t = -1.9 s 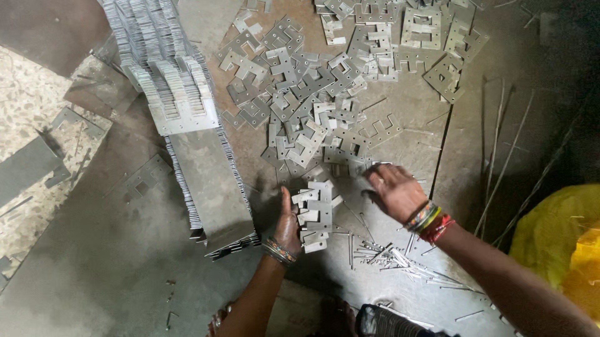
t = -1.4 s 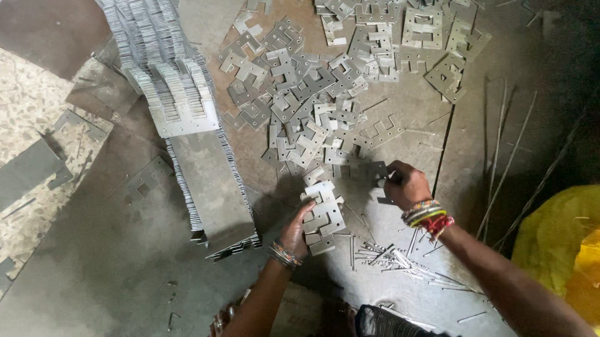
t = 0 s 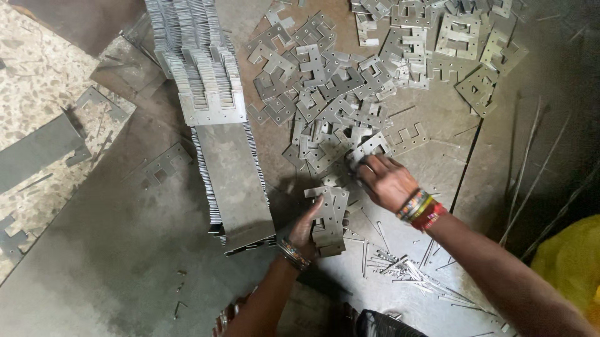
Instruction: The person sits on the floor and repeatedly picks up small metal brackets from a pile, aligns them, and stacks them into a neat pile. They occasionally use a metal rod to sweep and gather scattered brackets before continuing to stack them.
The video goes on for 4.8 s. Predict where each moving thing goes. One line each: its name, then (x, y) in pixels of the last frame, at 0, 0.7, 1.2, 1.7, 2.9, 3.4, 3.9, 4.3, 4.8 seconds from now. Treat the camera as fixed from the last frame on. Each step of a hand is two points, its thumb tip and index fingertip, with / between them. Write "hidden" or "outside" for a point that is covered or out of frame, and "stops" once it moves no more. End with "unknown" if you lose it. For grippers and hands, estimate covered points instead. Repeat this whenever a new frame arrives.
handful of E-shaped metal plates: (329, 220) (310, 223) (314, 223) (304, 215) (307, 222) (311, 214) (313, 218) (311, 221) (319, 211)
left hand: (318, 198)/(340, 205) (289, 200)/(313, 201) (303, 205)/(321, 210) (297, 205)/(305, 199) (304, 209)/(313, 210) (300, 202)/(314, 201) (294, 199)/(314, 199) (288, 195)/(315, 196) (311, 199)/(323, 197)
right hand: (364, 179)/(358, 167) (332, 169)/(316, 152) (338, 154)/(328, 134) (338, 177)/(330, 159) (329, 161)/(320, 140) (370, 177)/(354, 157) (375, 183)/(367, 170) (351, 167)/(364, 144) (334, 236)/(331, 221)

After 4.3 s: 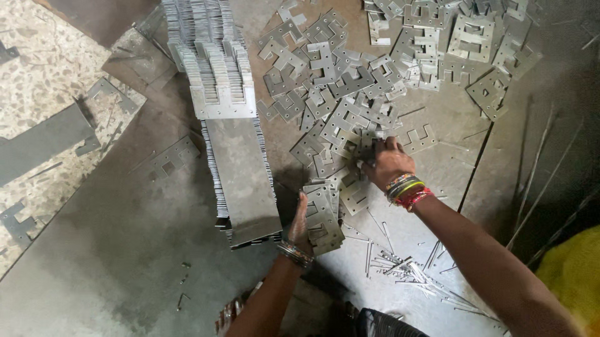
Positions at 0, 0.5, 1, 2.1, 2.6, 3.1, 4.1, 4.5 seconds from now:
handful of E-shaped metal plates: (322, 218) (329, 209) (332, 209) (340, 217) (321, 223) (320, 219) stops
shiny E-shaped metal plate: hidden (380, 156) (380, 156) (380, 156) (374, 152) (314, 219) hidden hidden
interlocked pair of E-shaped plates: hidden hidden hidden hidden hidden (386, 167) (384, 164) (394, 192)
left hand: (300, 192)/(326, 193) (323, 196)/(333, 195) (321, 201)/(331, 193) (335, 216)/(341, 215) (284, 201)/(286, 190) (291, 192)/(322, 198) (312, 204)/(325, 203) (312, 209)/(324, 207)
right hand: (363, 166)/(377, 143) (346, 233)/(344, 219) (352, 227)/(344, 217) outside (376, 170)/(382, 140) (353, 199)/(360, 174) (393, 167)/(388, 146) (408, 196)/(397, 188)

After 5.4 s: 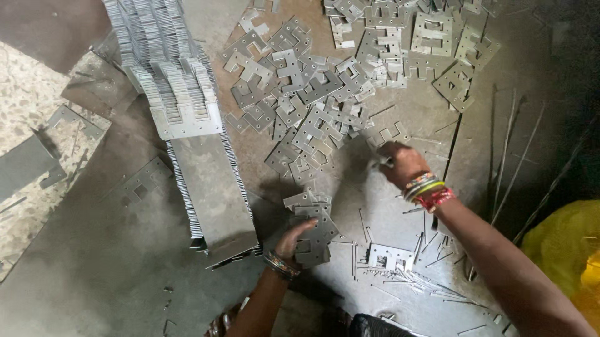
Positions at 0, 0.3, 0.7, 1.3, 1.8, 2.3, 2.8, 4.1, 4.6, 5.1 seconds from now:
handful of E-shaped metal plates: (312, 229) (314, 231) (310, 233) (300, 252) (297, 251) (298, 243) (305, 234) (291, 240) (291, 238) (294, 237)
heap of loose E-shaped plates: (306, 101) (306, 101) (306, 101) (300, 102) (320, 123) (332, 124) stops
dull E-shaped metal plate: (391, 139) (390, 150) (340, 205) hidden hidden hidden hidden hidden hidden hidden
left hand: (311, 222)/(320, 221) (310, 220)/(319, 221) (296, 216)/(312, 219) (289, 254)/(301, 249) (286, 246)/(302, 246) (274, 227)/(300, 231) (301, 229)/(313, 228) (270, 222)/(290, 220) (274, 224)/(292, 221) (274, 219)/(296, 219)
right hand: (380, 165)/(380, 153) (394, 174)/(401, 171) (359, 213)/(343, 200) (259, 119)/(259, 84) (300, 147)/(297, 120) (369, 187)/(364, 165) (361, 202)/(351, 179) (332, 182)/(323, 168) (346, 216)/(326, 199) (344, 222)/(325, 214)

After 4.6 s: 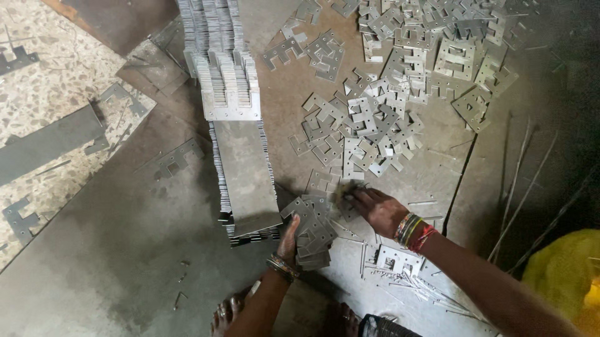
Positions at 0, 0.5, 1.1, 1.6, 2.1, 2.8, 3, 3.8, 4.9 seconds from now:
handful of E-shaped metal plates: (310, 231) (313, 231) (314, 233) (322, 229) (323, 225) (323, 229) (322, 229) (324, 229) (329, 235)
left hand: (295, 216)/(312, 215) (296, 212)/(315, 215) (307, 226)/(318, 225) (305, 214)/(327, 219) (295, 205)/(319, 203) (314, 214)/(327, 215) (315, 216)/(328, 218) (322, 222)/(332, 223) (320, 224)/(333, 220)
right hand: (367, 213)/(350, 195) (367, 216)/(350, 205) (369, 140)/(373, 126) (373, 167)/(379, 155) (367, 169)/(382, 149) (401, 170)/(383, 152) (410, 176)/(386, 159) (393, 184)/(412, 165) (386, 208)/(376, 200)

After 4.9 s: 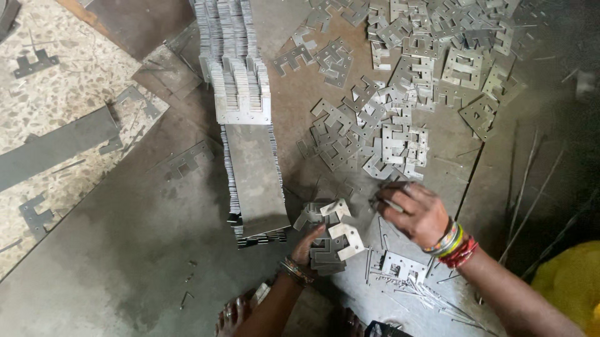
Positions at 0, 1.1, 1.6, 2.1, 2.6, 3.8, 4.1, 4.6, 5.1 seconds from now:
handful of E-shaped metal plates: (330, 238) (270, 183) (270, 186) (266, 188) (267, 188) (260, 177) (258, 164) (261, 177) (238, 102)
left hand: (321, 227)/(334, 223) (268, 207)/(274, 149) (271, 212)/(268, 173) (245, 183)/(239, 167) (221, 152)/(225, 138) (204, 162)/(227, 134) (204, 161)/(222, 130) (221, 157)/(228, 149) (297, 244)/(269, 234)
right hand: (388, 211)/(379, 204) (273, 204)/(297, 149) (282, 209)/(291, 146) (281, 212)/(287, 147) (282, 210)/(282, 147) (282, 200)/(299, 137) (276, 197)/(288, 134) (278, 202)/(270, 147) (262, 139)/(249, 79)

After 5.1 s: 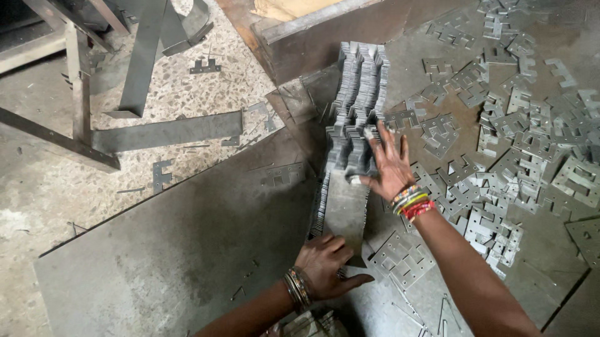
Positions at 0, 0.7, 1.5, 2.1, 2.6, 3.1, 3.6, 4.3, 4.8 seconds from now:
handful of E-shaped metal plates: (352, 150) (356, 144) (349, 161) (347, 170) (352, 152) hidden hidden hidden hidden
long row of stacked E-shaped plates: (360, 92) (360, 86) (355, 110) (353, 115) (357, 107) (368, 123) (368, 123) (368, 123) (353, 131)
left hand: (366, 283)/(343, 265) (333, 114)/(324, 104) (341, 114)/(329, 93) (352, 146)/(324, 102) (343, 177)/(332, 121) outside outside (316, 58)/(319, 55) (346, 48)/(349, 50)
right hand: (358, 185)/(368, 136) (353, 167)/(384, 129) (378, 130)/(385, 115) (365, 156)/(391, 127) (361, 179)/(385, 133) (474, 262)/(487, 241) outside (429, 136)/(438, 124) (389, 62)/(384, 59)

